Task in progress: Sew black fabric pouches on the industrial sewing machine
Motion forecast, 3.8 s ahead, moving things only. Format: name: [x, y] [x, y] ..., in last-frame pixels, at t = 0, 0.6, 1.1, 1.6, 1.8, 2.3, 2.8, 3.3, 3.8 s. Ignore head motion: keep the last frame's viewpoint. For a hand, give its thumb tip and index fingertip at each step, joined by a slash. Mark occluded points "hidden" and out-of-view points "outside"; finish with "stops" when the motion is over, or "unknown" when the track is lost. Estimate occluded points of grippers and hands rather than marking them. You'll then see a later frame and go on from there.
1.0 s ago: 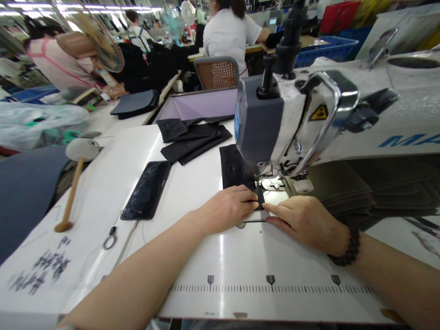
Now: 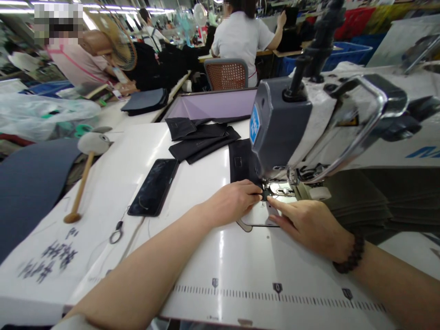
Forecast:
black fabric pouch: [245, 167] [244, 161] [242, 162] [241, 162] [223, 184] [225, 208] [226, 205] [225, 192] [224, 179]
left hand: [257, 203]/[263, 203] [255, 196]/[262, 193] [259, 198]/[263, 197] [259, 198]/[263, 195] [266, 218]/[264, 203] [269, 234]/[267, 233] [267, 233]/[266, 232] [261, 215]/[265, 211] [258, 199]/[262, 195]
right hand: [274, 214]/[270, 201] [273, 213]/[269, 198] [273, 214]/[270, 198] [273, 214]/[270, 199] [275, 215]/[272, 205] [280, 234]/[279, 231] [277, 232]/[278, 229] [274, 215]/[270, 207] [274, 211]/[270, 202]

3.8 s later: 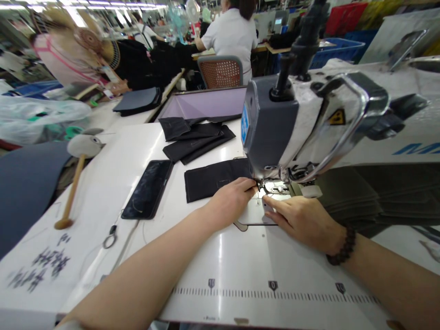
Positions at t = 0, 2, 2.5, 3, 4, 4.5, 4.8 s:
black fabric pouch: [219, 179] [213, 154] stops
left hand: [253, 198]/[257, 194] [244, 271]/[252, 251] [244, 270]/[251, 251] [241, 262]/[254, 250] stops

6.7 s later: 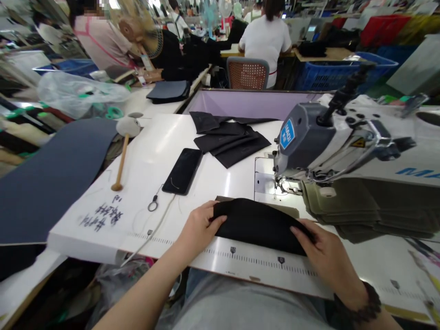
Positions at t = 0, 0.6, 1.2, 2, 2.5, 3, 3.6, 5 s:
left hand: [223, 216]/[227, 219] [217, 220]/[225, 212] [218, 220]/[224, 210] [217, 219]/[223, 210] [220, 215]/[224, 209] [220, 215]/[224, 208] [221, 214]/[223, 208] [236, 219]/[244, 216]
right hand: [293, 228]/[290, 226] [294, 235]/[287, 221] [290, 236]/[285, 219] [288, 233]/[283, 218] [291, 228]/[283, 216] [290, 227]/[282, 215] [291, 226]/[283, 215] [285, 227]/[267, 220]

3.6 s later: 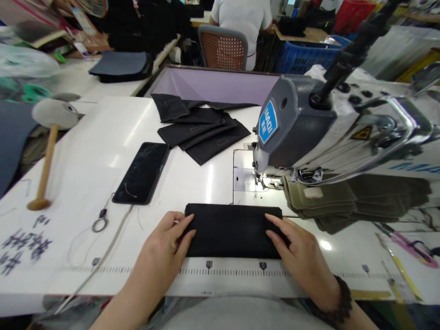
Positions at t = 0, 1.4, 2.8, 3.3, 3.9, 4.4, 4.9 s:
black pouch with olive lining: [232, 230] [235, 231] [241, 182] [245, 179] [245, 178] stops
left hand: [192, 228]/[196, 217] [211, 230]/[222, 223] [245, 199]/[242, 178] [253, 204]/[251, 185] [251, 200]/[252, 181] stops
right hand: [273, 229]/[265, 216] [267, 232]/[247, 224] [265, 215]/[256, 209] [269, 214]/[261, 207] [267, 211]/[259, 203] stops

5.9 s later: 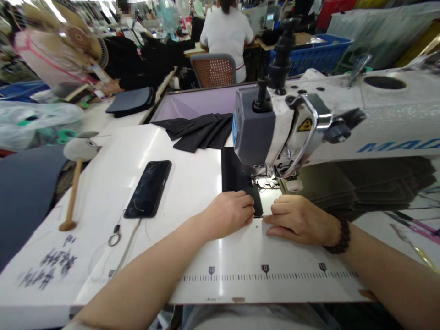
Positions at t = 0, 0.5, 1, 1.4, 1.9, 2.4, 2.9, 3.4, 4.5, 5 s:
black pouch with olive lining: [239, 181] [239, 180] [239, 178] [239, 178] [239, 178] [239, 179] [239, 180] [238, 178] [233, 161] [229, 162]
left hand: [255, 215]/[251, 214] [254, 214]/[250, 214] [249, 208]/[251, 212] [254, 211]/[255, 216] [252, 213]/[254, 216] [254, 214]/[255, 215] [256, 218]/[257, 218] [257, 217]/[256, 217] [247, 191]/[250, 191] [248, 195]/[249, 196]
right hand: [268, 231]/[264, 224] [267, 230]/[262, 220] [263, 233]/[257, 214] [264, 237]/[260, 219] [264, 237]/[260, 220] [266, 239]/[263, 222] [271, 236]/[267, 223] [266, 232]/[263, 217] [262, 206]/[257, 193] [261, 206]/[257, 193]

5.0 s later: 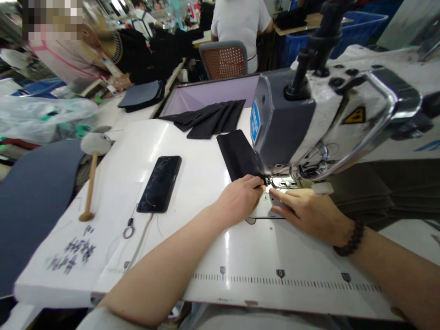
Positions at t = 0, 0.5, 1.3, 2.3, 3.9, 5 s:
black pouch with olive lining: [241, 159] [238, 156] [228, 205] [225, 175] [250, 204] [250, 176]
left hand: [261, 194]/[262, 195] [259, 192]/[261, 182] [265, 226]/[270, 218] [259, 190]/[263, 185] [261, 233]/[262, 211] [259, 201]/[261, 182]
right hand: [275, 206]/[270, 192] [275, 206]/[271, 193] [282, 236]/[279, 225] [275, 208]/[270, 193] unknown

